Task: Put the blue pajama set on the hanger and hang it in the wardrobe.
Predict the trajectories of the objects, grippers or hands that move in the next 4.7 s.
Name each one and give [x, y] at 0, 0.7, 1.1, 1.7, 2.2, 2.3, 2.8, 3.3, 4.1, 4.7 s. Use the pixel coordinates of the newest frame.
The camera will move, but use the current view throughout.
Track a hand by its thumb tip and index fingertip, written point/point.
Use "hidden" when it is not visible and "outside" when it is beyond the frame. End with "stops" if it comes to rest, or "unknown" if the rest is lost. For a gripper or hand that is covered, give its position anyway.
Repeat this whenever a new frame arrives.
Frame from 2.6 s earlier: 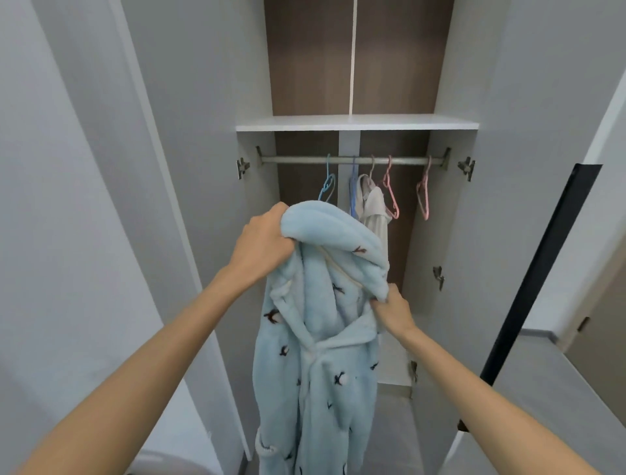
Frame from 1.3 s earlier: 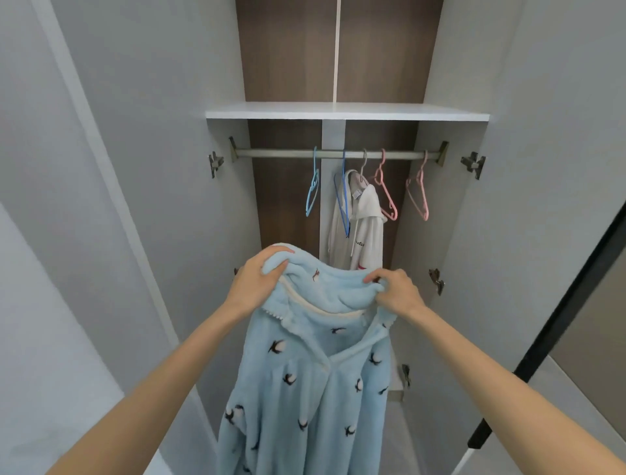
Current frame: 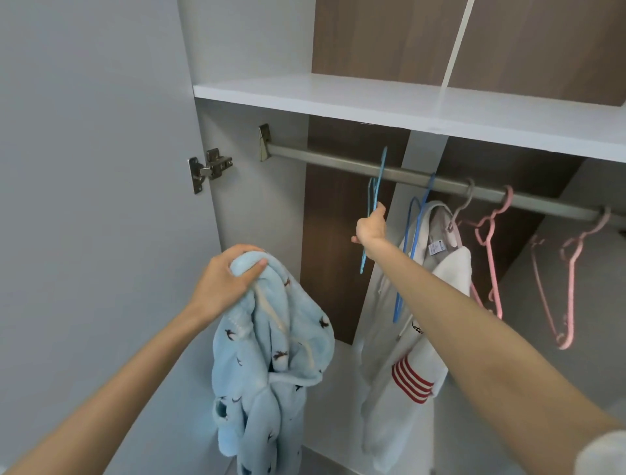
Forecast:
light blue penguin pajama top: [269, 362] [208, 457] outside outside hidden hidden outside outside hidden outside
light blue plastic hanger: [373, 211] [360, 322] outside hidden hidden hidden hidden hidden hidden hidden
left hand: [265, 259]/[267, 254] [239, 307]/[241, 300] [240, 372]/[240, 364] outside outside unknown
right hand: [364, 225]/[381, 202] [399, 304]/[392, 291] outside outside unknown

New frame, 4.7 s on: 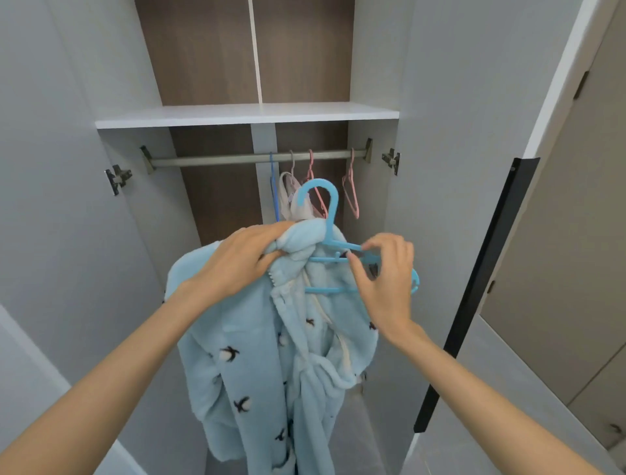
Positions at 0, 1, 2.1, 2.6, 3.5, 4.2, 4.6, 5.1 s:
light blue penguin pajama top: [274, 343] [251, 340] [279, 341] [292, 335] [308, 328] [288, 327] [281, 330] [287, 353]
light blue plastic hanger: [328, 261] [256, 283] [284, 256] [287, 241] [308, 240] [281, 229] [303, 253] [290, 273]
left hand: [285, 250]/[302, 226] [215, 274]/[233, 256] [242, 252]/[244, 223] [242, 225]/[250, 212] [287, 236]/[289, 206] [254, 212]/[250, 230] [275, 226]/[272, 240] [263, 255]/[256, 259]
right hand: [353, 254]/[361, 251] [372, 297]/[359, 291] [332, 250]/[338, 244] [320, 231]/[328, 225] [352, 240]/[351, 233] [393, 239]/[372, 215] [348, 231]/[362, 253] [347, 273]/[351, 277]

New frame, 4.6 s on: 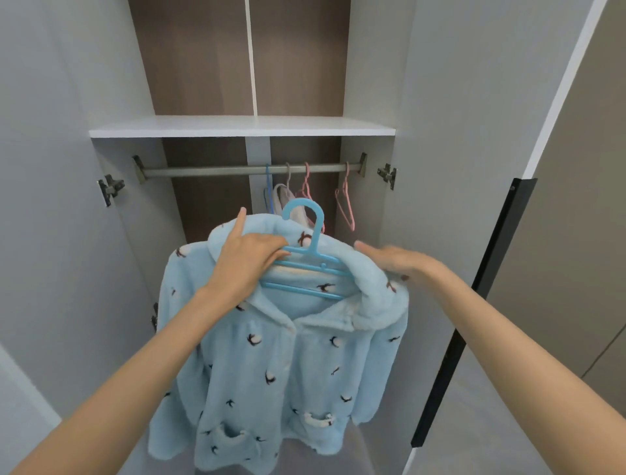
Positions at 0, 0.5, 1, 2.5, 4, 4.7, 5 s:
light blue penguin pajama top: [289, 348] [294, 372] [302, 397] [324, 371] [313, 373] [311, 369] [303, 383]
light blue plastic hanger: [309, 268] [295, 288] [302, 308] [328, 289] [324, 283] [310, 274] [307, 294]
left hand: [281, 242]/[277, 256] [269, 271]/[261, 274] [276, 294]/[268, 296] [252, 243]/[253, 251] [270, 256]/[263, 235] [285, 260]/[273, 268] [293, 289]/[264, 305]
right hand: [353, 246]/[366, 267] [352, 288]/[355, 292] [311, 302]/[318, 320] [338, 279]/[344, 277] [334, 276]/[346, 290] [366, 281]/[385, 259] [377, 261]/[382, 251]

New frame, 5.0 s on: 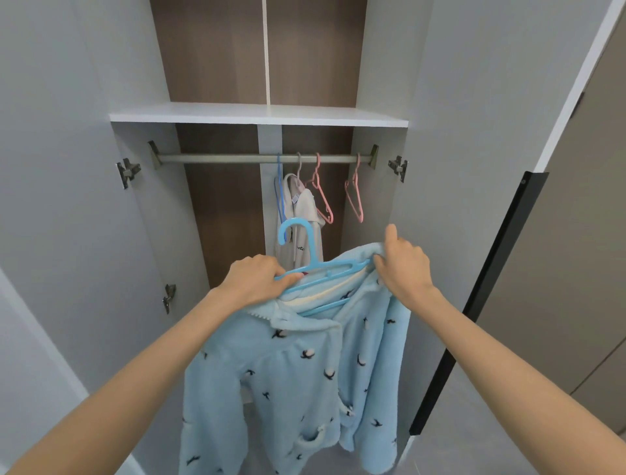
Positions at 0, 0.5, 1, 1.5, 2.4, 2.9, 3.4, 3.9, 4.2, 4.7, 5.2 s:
light blue penguin pajama top: [308, 362] [318, 372] [292, 356] [291, 360] [263, 296] [258, 260] [262, 265] [267, 267] stops
light blue plastic hanger: [315, 279] [316, 279] [305, 275] [270, 272] [241, 202] [248, 175] [256, 174] stops
left hand: [301, 273]/[273, 288] [301, 272]/[290, 282] [290, 256]/[272, 264] [246, 260]/[234, 237] [219, 210]/[217, 197] [225, 177]/[229, 174] [254, 192]/[247, 187] [255, 195]/[249, 190] [260, 192]/[252, 176] [267, 200]/[263, 183] [255, 199]/[255, 189]
right hand: [385, 250]/[390, 240] [360, 286]/[371, 278] [321, 271]/[321, 268] [276, 272]/[280, 282] [240, 205]/[237, 210] [243, 179]/[245, 184] [250, 180]/[250, 183] [264, 183]/[261, 179] [279, 183]/[282, 173] [285, 182]/[284, 175] [291, 181]/[290, 173]

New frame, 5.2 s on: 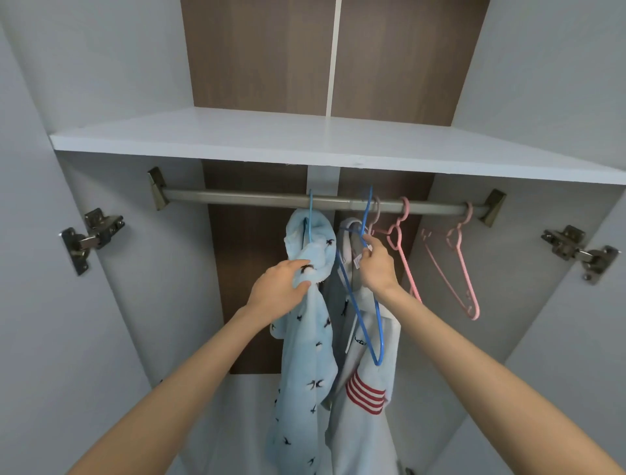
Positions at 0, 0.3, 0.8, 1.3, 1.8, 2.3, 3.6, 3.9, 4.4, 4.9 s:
dark blue wire hanger: [364, 284] [374, 349] outside outside hidden hidden outside outside outside hidden
left hand: [309, 280]/[308, 258] [302, 319]/[306, 294] outside/[346, 466] outside unknown
right hand: [369, 251]/[366, 234] [380, 308]/[371, 290] outside outside unknown

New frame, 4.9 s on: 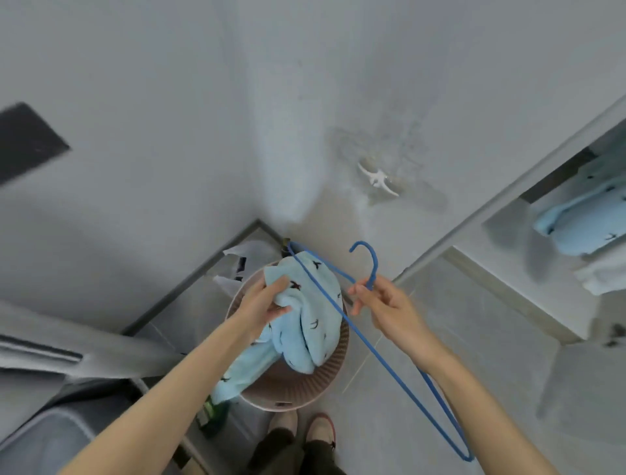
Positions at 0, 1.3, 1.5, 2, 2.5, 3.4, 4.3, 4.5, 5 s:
light blue penguin pajama pants: [293, 318] hidden hidden hidden hidden hidden hidden outside outside

